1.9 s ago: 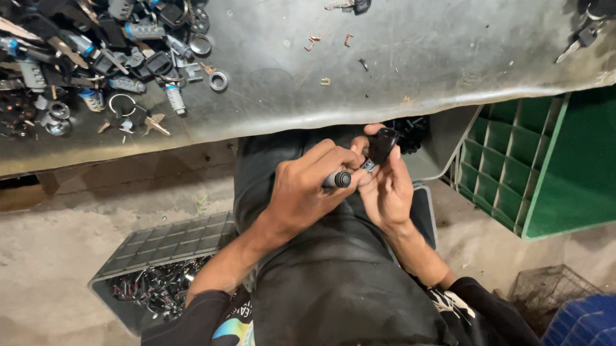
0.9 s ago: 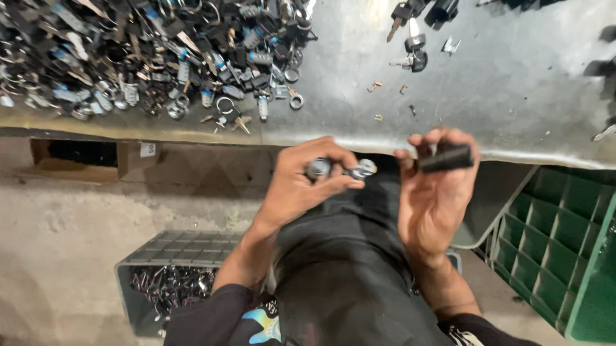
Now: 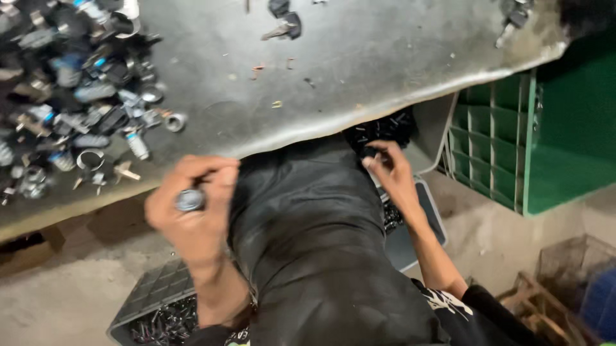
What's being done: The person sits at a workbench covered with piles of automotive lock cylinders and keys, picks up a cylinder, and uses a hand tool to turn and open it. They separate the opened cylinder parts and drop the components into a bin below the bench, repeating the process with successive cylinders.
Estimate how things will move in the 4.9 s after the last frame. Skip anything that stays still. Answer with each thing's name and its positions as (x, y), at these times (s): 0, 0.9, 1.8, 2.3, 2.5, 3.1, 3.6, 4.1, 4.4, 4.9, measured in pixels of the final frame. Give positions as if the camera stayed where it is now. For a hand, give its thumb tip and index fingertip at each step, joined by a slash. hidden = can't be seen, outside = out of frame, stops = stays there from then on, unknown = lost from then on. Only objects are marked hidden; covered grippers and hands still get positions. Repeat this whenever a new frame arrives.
grey and teal screwdriver: (190, 200) (264, 202) (229, 200) (206, 249) (220, 253) (242, 233) (248, 220) (251, 220) (247, 220) (265, 187)
black lock housing: hidden hidden (390, 57) (314, 206) (315, 207) (315, 201) (316, 204) (317, 205) (322, 208) (321, 213)
black lock housing: hidden outside (258, 33) stops
left hand: (228, 163)/(224, 164) (291, 179)/(286, 175) (260, 175)/(262, 171) (136, 298)/(238, 250) (166, 290)/(258, 256) (210, 264)/(284, 230) (208, 247)/(286, 220) (217, 239)/(289, 222) (207, 237)/(286, 221) (266, 192)/(297, 212)
right hand: (362, 158)/(367, 142) outside (342, 65)/(396, 32) (308, 208)/(299, 195) (308, 204)/(299, 193) (311, 200)/(302, 186) (315, 206)/(302, 200) (311, 209)/(311, 195) (314, 212)/(313, 202) (320, 217)/(320, 208)

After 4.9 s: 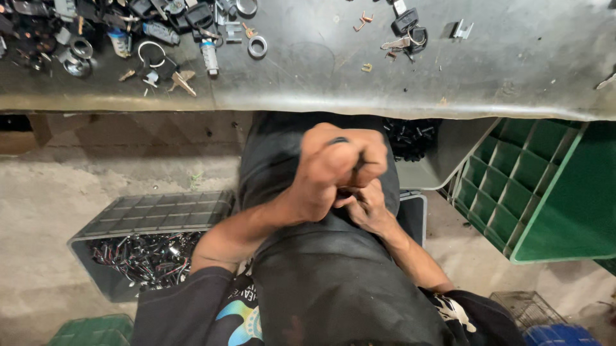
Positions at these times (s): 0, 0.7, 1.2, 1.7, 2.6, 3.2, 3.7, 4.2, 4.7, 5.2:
grey and teal screwdriver: (338, 144) (323, 169) (321, 170) (337, 149) (309, 180) (305, 156) (172, 29) (306, 111) (255, 50) outside
black lock housing: (346, 193) (367, 198) (367, 200) (368, 195) (370, 186) (352, 125) (404, 125) (428, 152) hidden hidden
small bunch of black-headed keys: (410, 34) (410, 34) (410, 34) (410, 34) (410, 34) (410, 34) (410, 34) (410, 34) (416, 51) outside
left hand: (351, 149)/(353, 181) (312, 172)/(345, 190) (308, 172)/(344, 191) (348, 150)/(344, 180) (285, 186)/(323, 199) (335, 154)/(322, 129) outside (342, 88)/(333, 81) (401, 65)/(420, 27) outside
right hand: (339, 197)/(341, 188) (361, 212)/(354, 190) (363, 215)/(354, 194) (340, 205)/(348, 192) (357, 205)/(359, 176) (368, 139)/(352, 89) (422, 134)/(404, 102) (419, 147)/(432, 130) (421, 154)/(417, 141) (428, 35)/outside

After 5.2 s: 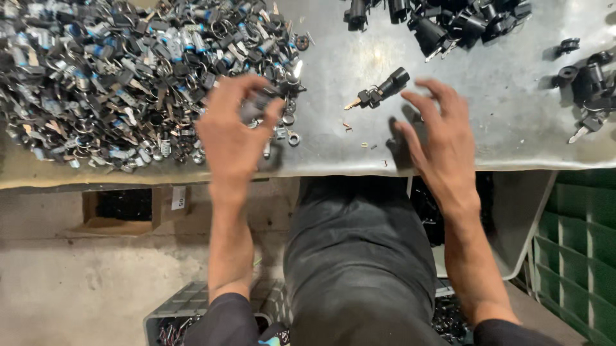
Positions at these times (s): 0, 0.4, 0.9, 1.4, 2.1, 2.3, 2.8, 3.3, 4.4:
grey and teal screwdriver: (253, 104) (216, 84) (258, 169) (274, 201) (309, 193) (308, 191) (324, 199) (263, 213) (248, 161)
black lock housing: (392, 84) (394, 99) (413, 190) (367, 220) (370, 225) (370, 224) (372, 228) (374, 232) (409, 202)
left hand: (277, 103)/(263, 82) (235, 68)/(219, 50) (286, 159)/(294, 170) (271, 206)/(308, 209) (326, 189)/(342, 201) (327, 188)/(341, 201) (356, 185)/(352, 212) (287, 208)/(295, 215) (270, 134)/(263, 136)
right hand: (402, 124)/(407, 92) (397, 110)/(399, 89) (408, 209)/(401, 178) (361, 233)/(357, 208) (362, 229)/(360, 212) (362, 227)/(360, 209) (370, 230)/(365, 225) (379, 241)/(365, 218) (409, 204)/(405, 186)

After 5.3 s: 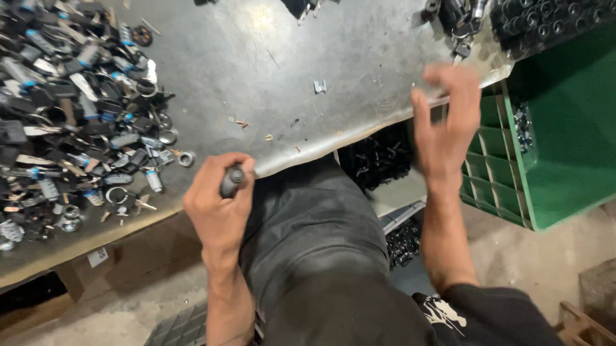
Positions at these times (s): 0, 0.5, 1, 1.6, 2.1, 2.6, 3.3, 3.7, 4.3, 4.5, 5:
grey and teal screwdriver: (232, 181) (234, 166) (236, 162) outside (230, 37) (233, 190) (272, 194) (279, 201) (267, 190) (256, 194) (282, 201)
pile of black lock cylinders: (303, 6) (303, 6) outside outside (286, 28) (265, 71) stops
black lock cylinder with keys: hidden hidden hidden hidden hidden (336, 65) (363, 126) (309, 184) (297, 178) (300, 177) (324, 169)
left hand: (247, 163)/(239, 160) (240, 159)/(234, 150) (239, 161)/(235, 144) outside (242, 59)/outside (255, 179)/(257, 156) (296, 178)/(294, 169) (299, 183)/(292, 168) (283, 186)/(274, 169) (279, 181)/(266, 168) (305, 195)/(294, 175)
right hand: (416, 91)/(430, 79) (353, 9)/outside outside (342, 24)/outside (345, 84)/outside (335, 108)/(320, 79) (379, 140)/(350, 113) (303, 189)/(294, 154) (291, 193)/(284, 155) (299, 189)/(287, 160) (342, 146)/(334, 158)

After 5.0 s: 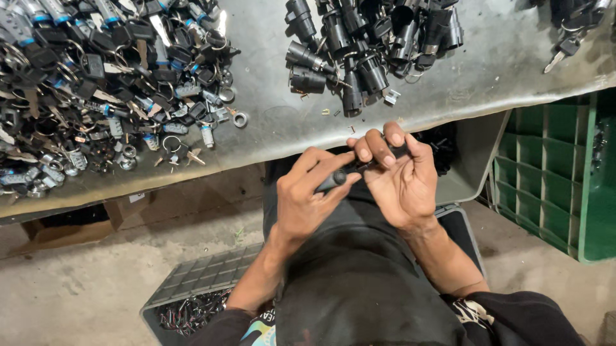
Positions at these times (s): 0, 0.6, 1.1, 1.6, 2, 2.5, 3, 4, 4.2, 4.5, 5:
grey and teal screwdriver: (332, 181) (352, 196) (350, 205) (346, 205) (330, 183) (321, 184) (319, 175) (331, 184) (333, 182) (331, 189) (328, 175)
black lock cylinder with keys: (383, 156) (381, 162) (378, 166) (379, 169) (382, 170) (385, 162) (395, 143) (465, 73) (482, 56) (510, 29) (510, 29)
black lock cylinder with keys: (452, 30) (452, 30) (452, 30) (452, 30) (452, 30) (452, 30) (452, 30) (469, 36) (479, 23) (549, 88) (389, 161)
left hand: (356, 179)/(351, 157) (360, 185)/(356, 169) (358, 183)/(354, 170) (360, 185)/(357, 169) (362, 181)/(357, 186) (353, 176)/(352, 161) (346, 166)/(352, 154) (356, 179)/(357, 175) (359, 176)/(358, 172) (358, 189)/(362, 188) (363, 177)/(348, 153)
right hand: (409, 135)/(397, 146) (399, 144)/(390, 154) (394, 148)/(384, 158) (397, 150)/(388, 160) (400, 151)/(391, 163) (413, 141)/(399, 146) (416, 141)/(400, 119) (435, 55)/(476, 15) (459, 57)/(488, 18) (510, 104)/(549, 70) (406, 180)/(391, 150)

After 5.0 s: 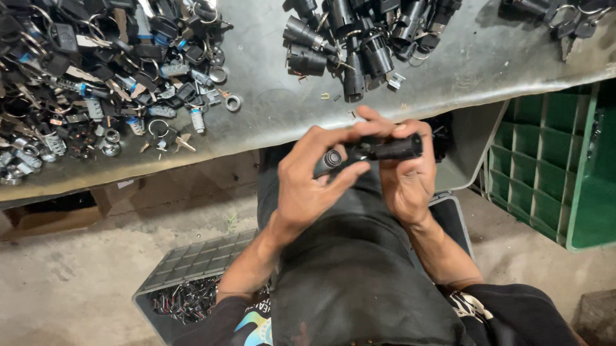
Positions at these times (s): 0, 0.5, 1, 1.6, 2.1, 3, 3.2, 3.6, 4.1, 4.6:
grey and teal screwdriver: (327, 162) (329, 176) (218, 193) (297, 178) (293, 185) (270, 196) (285, 187) (278, 201) (303, 195) (304, 192)
black lock cylinder with keys: (393, 149) (379, 153) (367, 181) (361, 196) (364, 195) (379, 200) (387, 203) (393, 202) (391, 206) (389, 210)
left hand: (363, 166)/(349, 140) (358, 172)/(349, 160) (129, 205)/(202, 185) (261, 177)/(318, 191) (272, 203)/(328, 190) (264, 208)/(316, 195) (245, 203)/(320, 202) (243, 213)/(316, 210) (284, 203)/(335, 205) (281, 200)/(333, 205)
right hand: (410, 169)/(394, 137) (393, 164)/(367, 148) (382, 196)/(343, 174) (359, 207)/(347, 189) (350, 203)/(348, 181) (378, 217)/(364, 193) (390, 215)/(365, 194) (387, 219)/(367, 196) (384, 220)/(363, 199) (389, 222)/(367, 202)

